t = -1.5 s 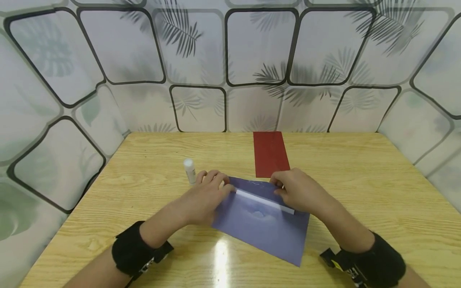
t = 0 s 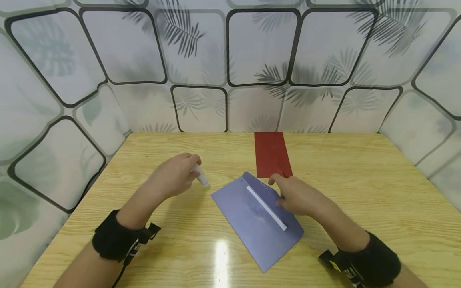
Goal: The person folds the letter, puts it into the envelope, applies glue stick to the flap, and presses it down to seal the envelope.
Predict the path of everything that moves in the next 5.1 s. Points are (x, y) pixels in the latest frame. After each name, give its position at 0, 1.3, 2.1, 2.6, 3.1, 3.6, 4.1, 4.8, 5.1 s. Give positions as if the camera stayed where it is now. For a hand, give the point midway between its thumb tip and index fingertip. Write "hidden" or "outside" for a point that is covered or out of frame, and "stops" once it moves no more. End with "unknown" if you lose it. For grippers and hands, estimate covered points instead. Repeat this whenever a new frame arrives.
white glue stick: (201, 176) (258, 199) (255, 199) (264, 190) (267, 183) (266, 180) (257, 186) (257, 193) (254, 193)
translucent glue stick cap: (196, 168) (243, 195) (241, 195) (223, 173) (206, 177) hidden hidden (195, 192) (195, 192)
left hand: (200, 170) (252, 199) (244, 194) (230, 173) (209, 177) (197, 190) (242, 189) (258, 199) (255, 199)
right hand: (273, 194) (247, 198) (245, 197) (254, 186) (259, 182) (262, 180) (254, 183) (254, 186) (251, 190)

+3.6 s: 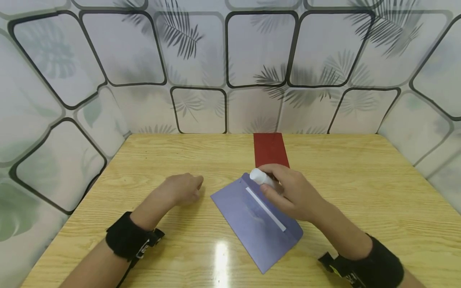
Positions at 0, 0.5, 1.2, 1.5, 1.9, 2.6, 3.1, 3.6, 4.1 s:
white glue stick: (265, 181) (256, 187) (256, 194) stops
left hand: (197, 190) (241, 189) (257, 199) (254, 200) (253, 202) (254, 200) (251, 203) (253, 196) (251, 202)
right hand: (260, 180) (253, 184) (253, 187) stops

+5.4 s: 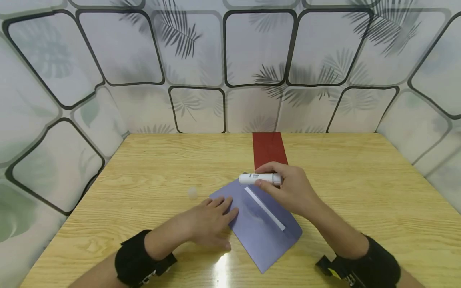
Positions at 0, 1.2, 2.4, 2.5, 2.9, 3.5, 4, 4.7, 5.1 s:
purple envelope: (256, 222) (267, 243) (264, 243) (264, 243) (266, 243) stops
white glue stick: (260, 179) (263, 212) (273, 243) (271, 237) (266, 223) (260, 208) (270, 222) (275, 243) (269, 210)
folded white letter: (265, 209) (278, 241) (284, 261) (282, 257) (278, 244) (278, 235) (282, 244) (288, 259) (280, 238)
left hand: (235, 228) (242, 240) stops
right hand: (257, 180) (258, 217) (269, 253) (267, 244) (261, 228) (259, 211) (265, 230) (267, 245) (261, 209)

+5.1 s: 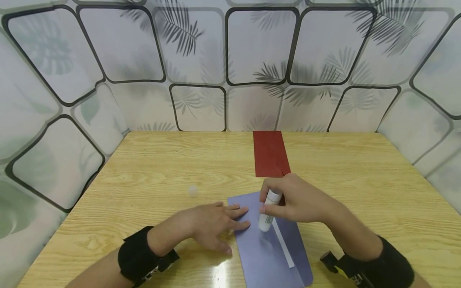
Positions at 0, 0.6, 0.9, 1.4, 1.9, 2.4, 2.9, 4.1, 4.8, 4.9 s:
white glue stick: (270, 210) (263, 183) (263, 180) (259, 188) (256, 189) (256, 188) (257, 191) (255, 193) stops
left hand: (241, 237) (241, 236) (245, 224) (255, 216) (256, 218) (258, 218) (259, 218) (255, 221) stops
right hand: (262, 208) (260, 183) (255, 182) (252, 187) (252, 185) (253, 184) (254, 187) (251, 188) (251, 192) (252, 192)

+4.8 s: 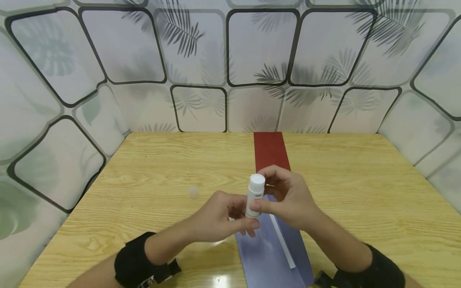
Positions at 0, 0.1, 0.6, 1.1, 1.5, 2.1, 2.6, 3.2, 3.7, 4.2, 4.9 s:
white glue stick: (255, 196) (255, 195) (255, 196) (265, 188) (268, 186) (263, 184) (264, 185) (261, 190) (259, 195) (259, 197) (233, 183)
translucent glue stick cap: (193, 191) (193, 191) (193, 191) (194, 190) (195, 190) (196, 189) (219, 185) (232, 188) (238, 194) (236, 198) (215, 182)
left hand: (258, 223) (257, 223) (255, 221) (224, 172) (208, 182) (194, 188) (220, 189) (236, 192) (243, 197) (246, 199) (226, 184)
right hand: (252, 193) (253, 192) (251, 189) (257, 179) (258, 177) (257, 176) (255, 182) (250, 190) (250, 194) (252, 198) (263, 180)

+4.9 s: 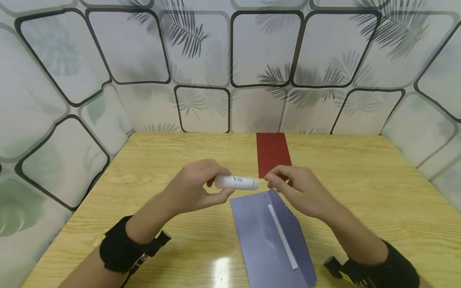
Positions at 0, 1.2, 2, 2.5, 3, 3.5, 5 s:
purple envelope: (272, 239) (272, 238) (277, 222) (271, 221) (263, 222) (264, 223) (259, 223)
white glue stick: (237, 182) (201, 179) stops
translucent glue stick cap: (220, 182) (200, 170) stops
folded white letter: (282, 236) (283, 233) (285, 207) (280, 206) (264, 195) hidden hidden
left hand: (230, 183) (200, 177) (231, 169) (245, 194) (244, 205) (244, 202) (241, 196)
right hand: (266, 180) (289, 208) (277, 186) (274, 185) (267, 189) (258, 199) (258, 201)

